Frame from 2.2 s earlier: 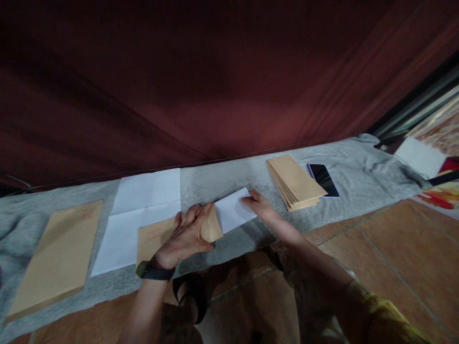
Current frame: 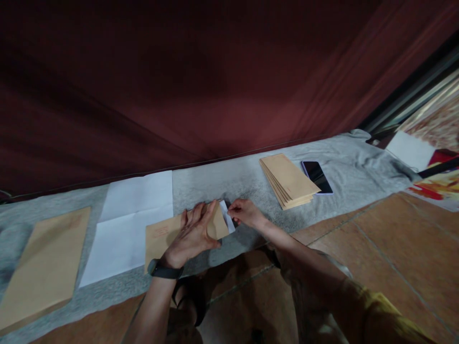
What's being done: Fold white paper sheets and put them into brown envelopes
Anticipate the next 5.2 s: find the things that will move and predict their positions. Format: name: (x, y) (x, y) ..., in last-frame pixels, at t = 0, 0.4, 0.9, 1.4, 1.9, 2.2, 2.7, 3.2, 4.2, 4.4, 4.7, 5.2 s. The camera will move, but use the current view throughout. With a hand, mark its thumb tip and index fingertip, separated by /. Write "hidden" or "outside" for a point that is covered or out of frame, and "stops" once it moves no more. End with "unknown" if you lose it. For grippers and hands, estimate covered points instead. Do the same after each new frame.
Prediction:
brown envelope: (179, 232) (180, 232) (180, 232) (181, 232) (181, 232) (183, 233) (209, 208) (216, 203) stops
left hand: (217, 242)/(215, 202) (216, 242)/(215, 202) (216, 242)/(215, 202) (215, 240)/(215, 202) (214, 240)/(218, 208) (214, 238)/(221, 217) (222, 236)/(240, 225) (216, 241)/(229, 227) (216, 235)/(219, 233) (213, 235)/(215, 227) (231, 246)/(240, 227) (239, 254)/(231, 229)
right hand: (228, 214)/(228, 215) (227, 215)/(223, 217) (226, 222)/(223, 222) (224, 224)/(224, 226) (228, 224)/(224, 228) (234, 208)/(228, 209) (239, 202)/(232, 196) (245, 216)/(235, 218) (241, 221)/(239, 221) (242, 221)/(238, 220) (241, 220)/(239, 220) (229, 248)/(220, 230)

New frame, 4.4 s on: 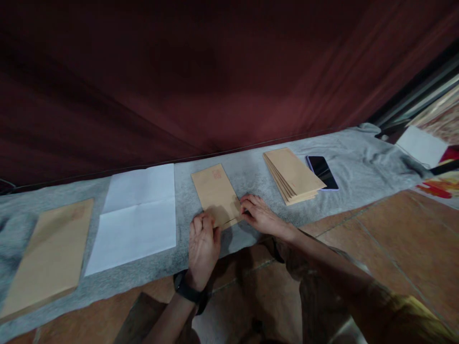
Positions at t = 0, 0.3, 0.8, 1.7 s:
left hand: (216, 228)/(217, 221) (234, 240)/(243, 222) (241, 248)/(233, 223) (215, 228)/(209, 211)
right hand: (244, 216)/(241, 214) (244, 215)/(241, 215) (231, 242)/(222, 224) (229, 249)/(225, 221)

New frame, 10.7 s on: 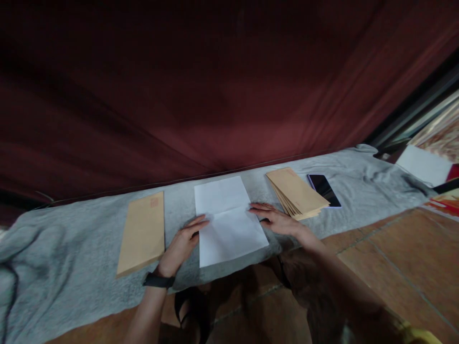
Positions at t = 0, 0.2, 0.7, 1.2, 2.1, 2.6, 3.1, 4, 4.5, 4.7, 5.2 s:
creased white paper sheet: (227, 216) (227, 212) (223, 206) (220, 204) (223, 211) stops
left hand: (199, 234)/(210, 224) (197, 233)/(208, 225) (201, 227)/(201, 235) (204, 225)/(202, 228) (204, 231)/(204, 236) (202, 229)/(202, 234) (201, 227)/(203, 231) (202, 228)/(198, 228) (214, 229)/(219, 214) (238, 229)/(239, 214) (245, 233)/(242, 215)
right hand: (263, 223)/(248, 212) (263, 221)/(247, 210) (253, 212)/(248, 213) (248, 206)/(251, 213) (253, 212)/(254, 214) (253, 211)/(252, 204) (252, 209)/(252, 203) (252, 210)/(248, 207) stops

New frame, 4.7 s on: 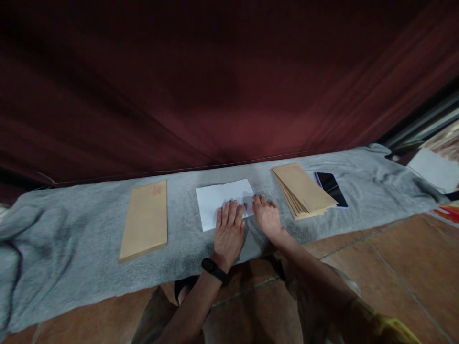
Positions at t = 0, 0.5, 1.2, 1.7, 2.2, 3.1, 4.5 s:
creased white paper sheet: (226, 203) (227, 202) (228, 203) (228, 203) (227, 203) (229, 204) (226, 225)
left hand: (241, 223)/(242, 208) (248, 227)/(246, 210) (243, 230)/(245, 214) (235, 231)/(229, 212) (222, 239)/(211, 218) (214, 217)/(205, 207) (206, 241)/(214, 236)
right hand: (257, 204)/(253, 202) (257, 204)/(254, 202) (232, 221)/(228, 207) (237, 221)/(236, 204) (247, 218)/(249, 200) (235, 230)/(231, 215) (251, 226)/(244, 224)

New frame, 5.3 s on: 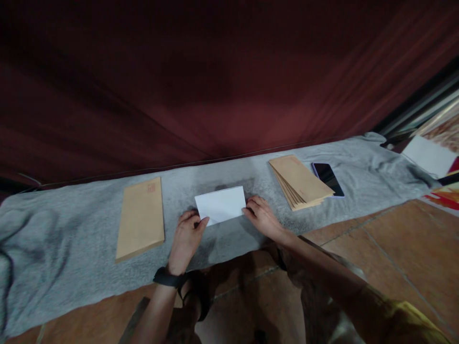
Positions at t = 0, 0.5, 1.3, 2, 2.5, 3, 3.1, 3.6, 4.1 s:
left hand: (207, 218)/(204, 227) (207, 217)/(203, 226) (208, 216)/(203, 225) (207, 216)/(201, 217) (239, 225)/(236, 207) (236, 231)/(238, 212) (235, 231)/(238, 212) (233, 230)/(230, 213) (230, 236)/(219, 214)
right hand: (244, 210)/(245, 212) (243, 207)/(245, 210) (244, 208)/(243, 202) (242, 210)/(235, 199) (242, 210)/(235, 200) (223, 222)/(218, 204) (221, 223)/(218, 204) (227, 217)/(225, 200) (231, 215)/(231, 197)

